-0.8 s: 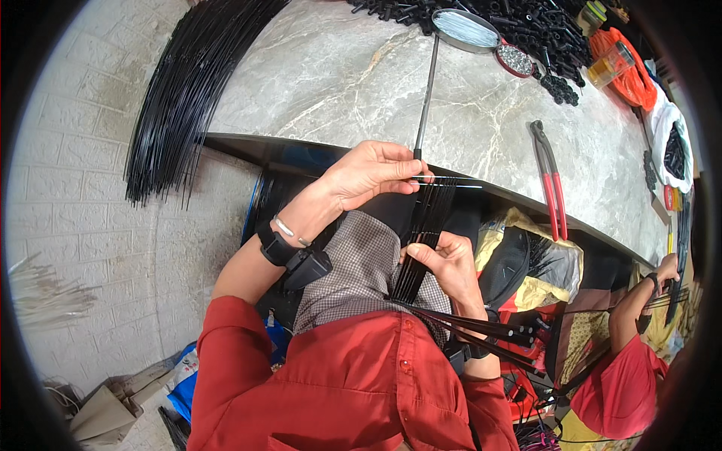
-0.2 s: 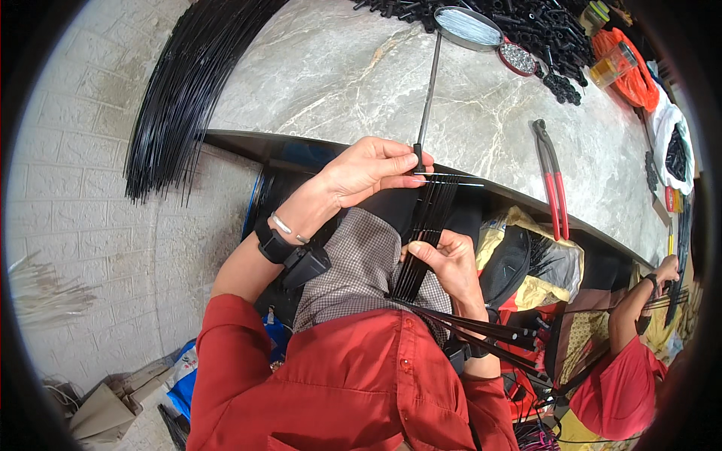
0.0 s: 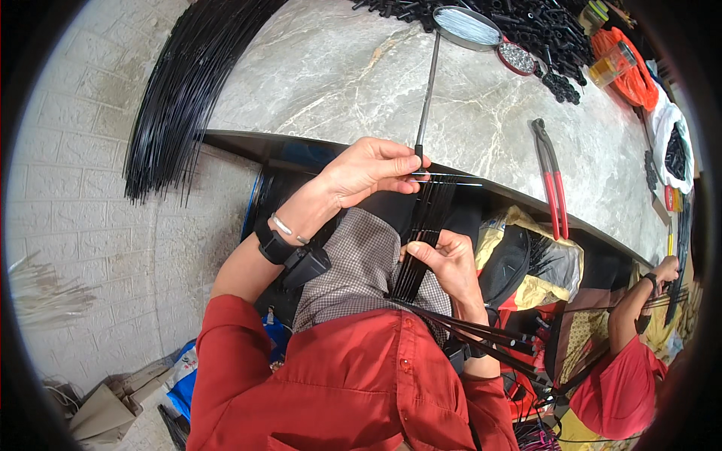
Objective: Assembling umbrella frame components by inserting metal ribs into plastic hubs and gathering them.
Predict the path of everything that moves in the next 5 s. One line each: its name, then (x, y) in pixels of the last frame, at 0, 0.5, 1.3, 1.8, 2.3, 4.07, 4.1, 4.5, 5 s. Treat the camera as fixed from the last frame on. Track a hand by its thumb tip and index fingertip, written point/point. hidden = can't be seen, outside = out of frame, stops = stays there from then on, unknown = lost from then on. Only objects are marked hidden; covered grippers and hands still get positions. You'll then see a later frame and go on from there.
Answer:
umbrella frame with black ribs and metal shaft: (424, 229) (425, 230) (423, 231) (423, 235) (419, 236) (422, 244) stops
thin silver wire: (443, 178) (442, 179) (443, 181) (442, 185) (439, 185) (446, 196) stops
left hand: (415, 159)/(425, 163) (419, 163)/(429, 167) (418, 160)/(430, 170) (421, 194)/(434, 182) (417, 196)/(429, 181) (424, 207)/(433, 182) (424, 207)/(433, 182) (426, 209)/(434, 183) (419, 207)/(430, 184)
right hand: (411, 247)/(409, 246) (410, 248)/(407, 247) (408, 246)/(406, 246) (409, 251)/(408, 249) (404, 253)/(402, 249) (428, 238)/(490, 196) (428, 238)/(489, 196) (430, 240)/(482, 195) (424, 240)/(427, 224)

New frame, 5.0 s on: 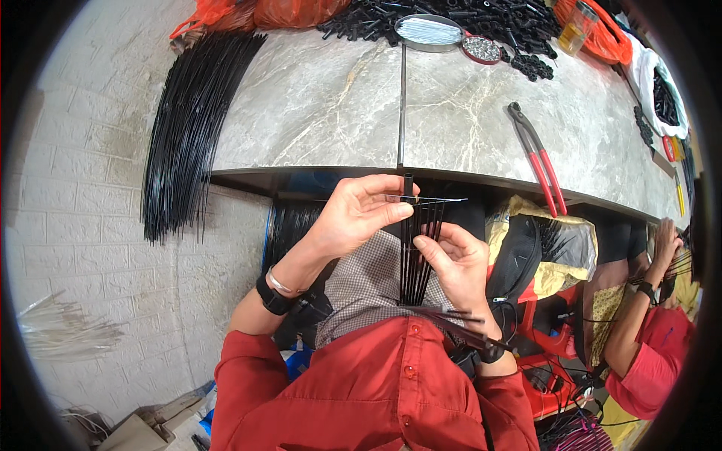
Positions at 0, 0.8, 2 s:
umbrella frame with black ribs and metal shaft: (416, 246) (409, 249) (406, 257)
thin silver wire: (428, 200) hidden (414, 211)
right hand: (420, 242)/(421, 227) (411, 242)/(410, 229) (410, 251)/(402, 246)

